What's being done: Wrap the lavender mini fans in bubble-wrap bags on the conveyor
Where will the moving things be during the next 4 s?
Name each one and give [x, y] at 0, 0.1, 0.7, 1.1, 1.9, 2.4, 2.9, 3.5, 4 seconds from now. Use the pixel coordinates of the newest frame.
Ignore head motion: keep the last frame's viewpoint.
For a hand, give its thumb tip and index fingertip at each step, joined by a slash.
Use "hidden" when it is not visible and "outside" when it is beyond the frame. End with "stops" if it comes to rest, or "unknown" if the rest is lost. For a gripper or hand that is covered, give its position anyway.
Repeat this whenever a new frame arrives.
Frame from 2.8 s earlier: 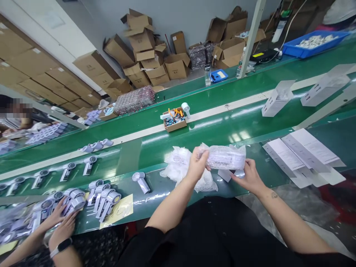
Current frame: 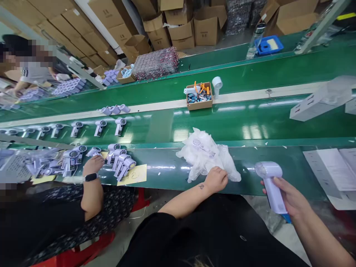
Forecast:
lavender mini fan: [271, 184] [282, 190] [291, 177] [285, 180] [272, 190] [273, 189] [290, 169] [275, 160] [264, 163]
bubble-wrap bag: [229, 165] [240, 171] [242, 151] [252, 153] [264, 183] [262, 184] [278, 169] [265, 157] [258, 159]
white product box: [328, 175] [328, 175] [328, 175] [328, 175] [328, 175] [328, 175] [326, 172] [258, 170] [257, 165]
left hand: [227, 178]/[228, 178] [234, 169]/[236, 170] [260, 173]/[253, 167] [255, 168]/[256, 169] [259, 173]/[250, 174] [271, 208]/[272, 174] [272, 163]/[269, 162] [255, 144]/[242, 140] [265, 154]/[256, 150]
right hand: [270, 180]/[268, 176] [281, 183]/[276, 180] [287, 174]/[286, 172] unknown

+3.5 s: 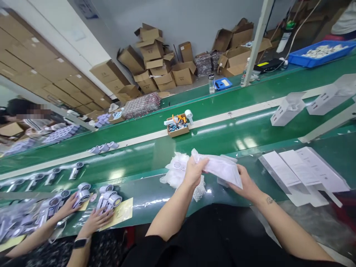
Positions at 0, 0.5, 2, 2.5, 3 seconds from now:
lavender mini fan: [218, 168] [222, 172] [223, 123] hidden hidden
bubble-wrap bag: [217, 167] [221, 170] [222, 121] hidden hidden
white product box: [228, 180] [225, 177] [221, 126] [241, 119] [241, 119]
bunch of bubble-wrap bags: [179, 172] [179, 172] [183, 173] [188, 179] [186, 185]
left hand: [206, 158]/[201, 157] [221, 164]/[216, 163] [188, 183]/[187, 181] unknown
right hand: [228, 182]/[229, 176] [226, 185]/[227, 176] [226, 127]/[225, 121] [180, 158]/[180, 153] [178, 165]/[179, 164]

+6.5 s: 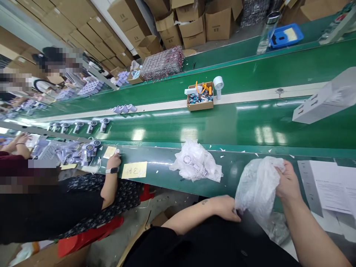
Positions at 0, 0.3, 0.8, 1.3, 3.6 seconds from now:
bunch of bubble-wrap bags: [258, 189] [263, 207] [250, 194] [256, 202] [276, 207]
left hand: [241, 207]/[241, 201] [214, 168]/[213, 163] [223, 183]/[228, 166] [205, 154]/[202, 153] [225, 161]/[224, 155]
right hand: [269, 165]/[272, 160] [259, 180]/[253, 172] [246, 192]/[235, 194] [254, 175]/[247, 165] [274, 180]/[272, 176]

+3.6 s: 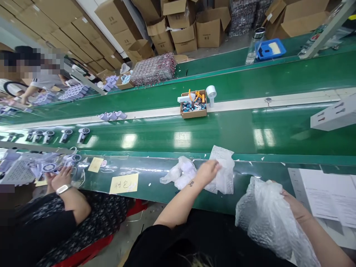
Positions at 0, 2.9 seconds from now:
bunch of bubble-wrap bags: [273, 221] [252, 218]
left hand: [221, 172]/[219, 166] [175, 181]/[172, 172]
right hand: [269, 192]/[266, 186] [245, 194]/[238, 184]

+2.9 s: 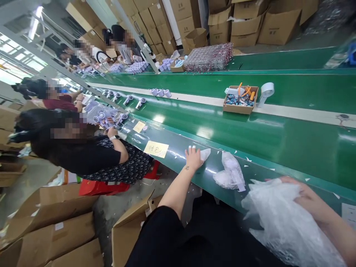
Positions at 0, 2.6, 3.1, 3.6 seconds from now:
bunch of bubble-wrap bags: [286, 221] hidden [255, 233] hidden
left hand: [202, 161]/[201, 153] [211, 160]/[216, 155] [214, 197]/[228, 202] [242, 177]/[231, 160]

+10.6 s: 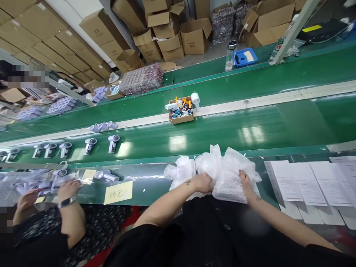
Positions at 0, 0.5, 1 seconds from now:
bunch of bubble-wrap bags: [229, 177] [225, 171] [222, 174]

